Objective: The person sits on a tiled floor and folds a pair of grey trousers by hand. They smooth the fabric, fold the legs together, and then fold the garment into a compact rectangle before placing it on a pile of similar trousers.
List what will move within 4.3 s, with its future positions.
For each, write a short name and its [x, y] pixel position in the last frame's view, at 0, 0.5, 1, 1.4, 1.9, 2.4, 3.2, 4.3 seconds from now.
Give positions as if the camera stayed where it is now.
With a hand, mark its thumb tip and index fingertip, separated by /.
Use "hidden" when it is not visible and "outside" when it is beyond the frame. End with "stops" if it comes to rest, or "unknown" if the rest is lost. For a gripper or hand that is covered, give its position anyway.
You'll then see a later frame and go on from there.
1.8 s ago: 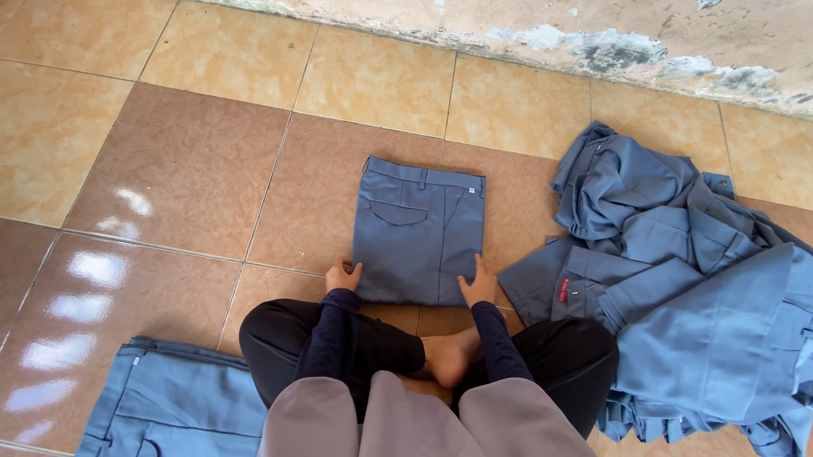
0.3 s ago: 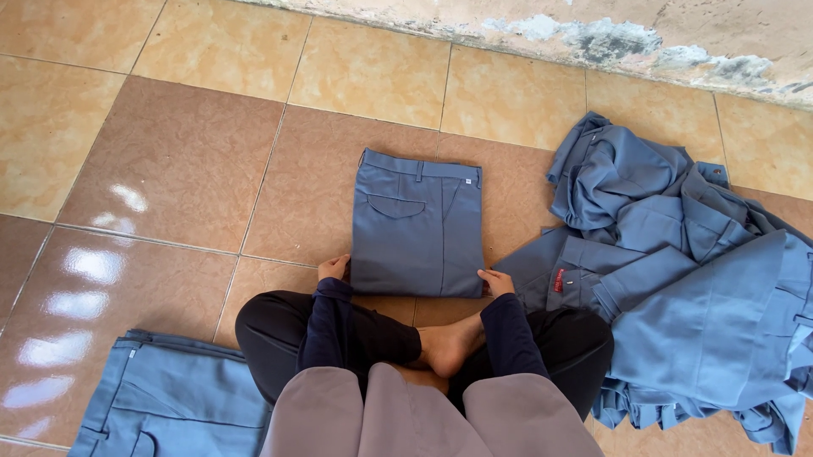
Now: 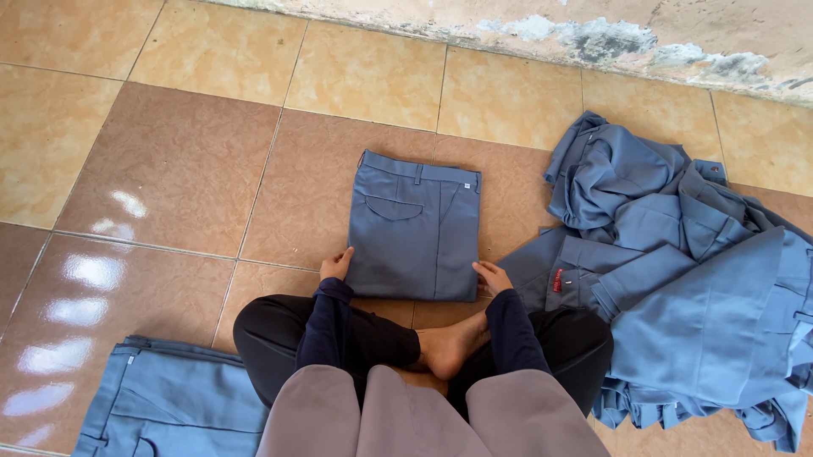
left hand: [354, 246]/[348, 253] [354, 232]/[348, 236] [353, 253]/[344, 254] [357, 249]/[343, 251] [360, 248]/[347, 244] [347, 237]/[341, 236] [367, 256]/[352, 251] [367, 224]/[365, 239]
right hand: [467, 262]/[475, 262] [471, 243]/[476, 246] [463, 255]/[475, 257] [464, 257]/[479, 260] [464, 250]/[476, 247] [461, 225]/[470, 216] [459, 258]/[467, 253] [471, 240]/[481, 238]

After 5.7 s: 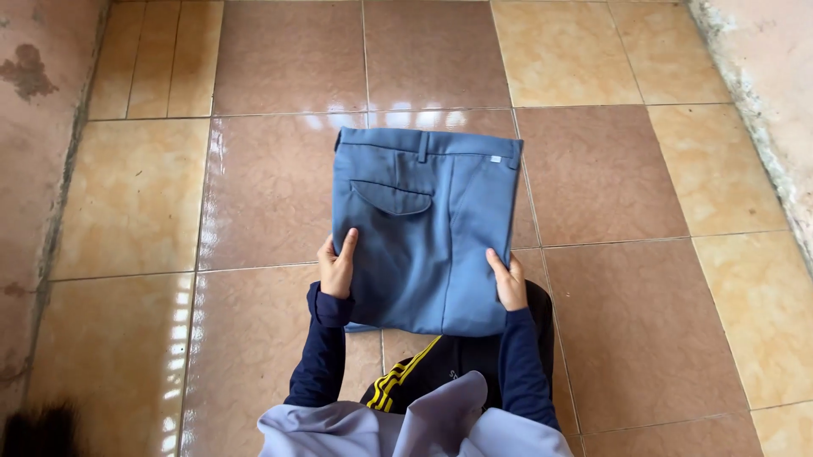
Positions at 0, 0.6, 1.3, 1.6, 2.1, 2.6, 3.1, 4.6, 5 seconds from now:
folded blue-grey trousers: [424, 231] [393, 251] stops
left hand: [353, 224]/[353, 239] [349, 262]/[337, 258] [346, 270]/[318, 257] [391, 271]/[367, 238] [395, 274]/[372, 247] [428, 269]/[409, 238] [537, 288]/[528, 245] outside outside
right hand: [487, 246]/[486, 249] [457, 268]/[474, 255] [451, 280]/[468, 247] [417, 267]/[431, 235] [416, 272]/[426, 246] [435, 262]/[450, 235] [550, 286]/[581, 270] outside outside

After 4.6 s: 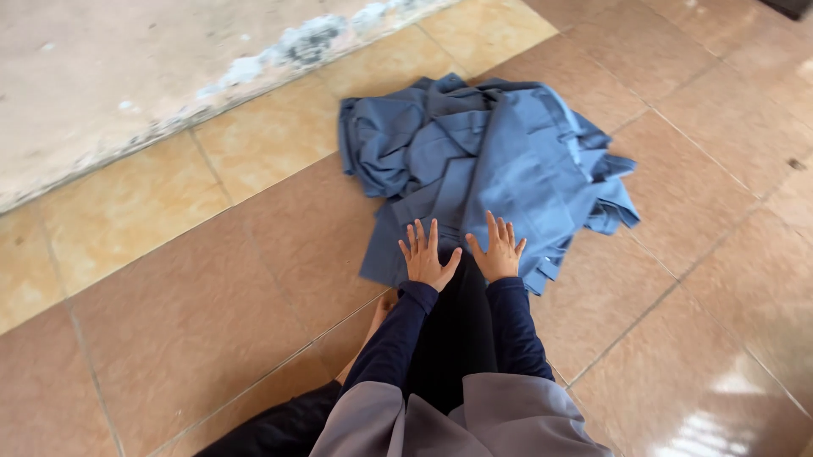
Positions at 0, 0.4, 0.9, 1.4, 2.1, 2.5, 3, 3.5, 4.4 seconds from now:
loose blue-grey trousers: [527, 171] [527, 171] [528, 187] [494, 209] [498, 258] [440, 234] [287, 274] [259, 290] [275, 273]
left hand: [461, 251]/[433, 220] [512, 254]/[485, 223] [490, 227]/[458, 225] [440, 239]/[439, 245] [417, 263]/[427, 250] [359, 267]/[366, 257] [185, 361]/[217, 334] [245, 352]/[241, 349] [151, 334]/[98, 335]
right hand: [466, 235]/[488, 214] [500, 249]/[527, 247] [488, 252]/[492, 253] [548, 245]/[544, 246] [522, 239]/[532, 244] [463, 223]/[483, 221] [330, 248]/[341, 234] [332, 300]/[337, 277] [354, 191]/[335, 182]

